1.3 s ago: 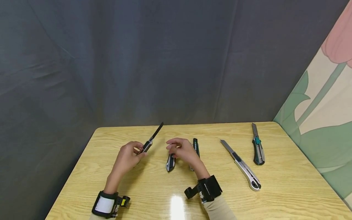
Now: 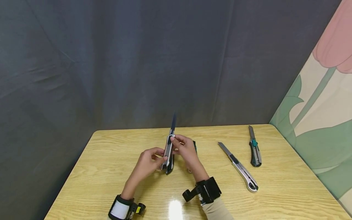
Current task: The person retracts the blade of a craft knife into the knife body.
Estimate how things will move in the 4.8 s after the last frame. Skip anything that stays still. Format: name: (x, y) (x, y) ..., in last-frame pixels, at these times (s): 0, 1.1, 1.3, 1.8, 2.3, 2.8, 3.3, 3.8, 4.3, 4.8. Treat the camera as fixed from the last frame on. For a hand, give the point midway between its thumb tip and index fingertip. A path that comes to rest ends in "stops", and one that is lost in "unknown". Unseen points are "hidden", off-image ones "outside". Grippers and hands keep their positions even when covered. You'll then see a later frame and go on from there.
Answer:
right hand: (174, 138) (174, 137) (174, 138) (173, 139) (172, 141) (171, 141) (170, 143) stops

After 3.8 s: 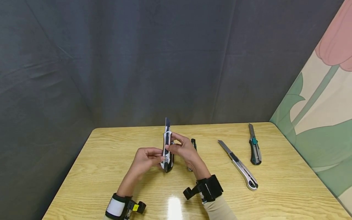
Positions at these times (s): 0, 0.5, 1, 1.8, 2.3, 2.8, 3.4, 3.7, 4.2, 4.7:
black and silver craft knife: (167, 148) (166, 147) (165, 147) (165, 147) (165, 146) (164, 145) (162, 145) (159, 146) (151, 150) (149, 154)
left hand: (169, 155) (167, 154) (167, 154) (166, 152) (167, 153) (166, 152) (164, 152) (161, 153) (153, 156) (151, 159)
right hand: (170, 141) (169, 141) (168, 143) (167, 142) (168, 143) (167, 144) (166, 146) (169, 148) (183, 143) (196, 139)

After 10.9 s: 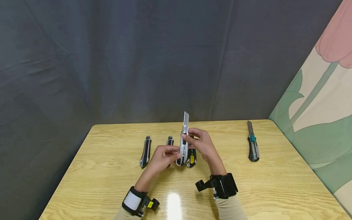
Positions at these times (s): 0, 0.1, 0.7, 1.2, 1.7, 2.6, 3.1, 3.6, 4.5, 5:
right hand: (186, 135) (187, 135) (186, 136) (184, 137) (184, 138) (183, 138) (182, 139) (182, 137) (182, 141) (184, 141)

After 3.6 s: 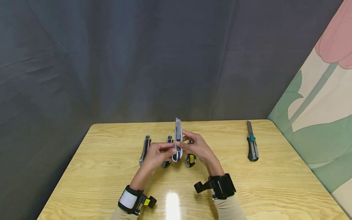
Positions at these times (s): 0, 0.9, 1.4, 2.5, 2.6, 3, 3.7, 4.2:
silver metal craft knife: (178, 141) (179, 143) (181, 143) (207, 149) stops
right hand: (182, 136) (182, 140) (184, 140) (211, 144) (211, 144) (212, 145) (247, 138) (257, 142)

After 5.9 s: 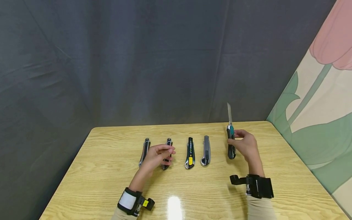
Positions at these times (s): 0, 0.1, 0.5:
black and teal craft knife: (231, 138) (228, 138) (208, 137)
right hand: (235, 136) (232, 136) (212, 136)

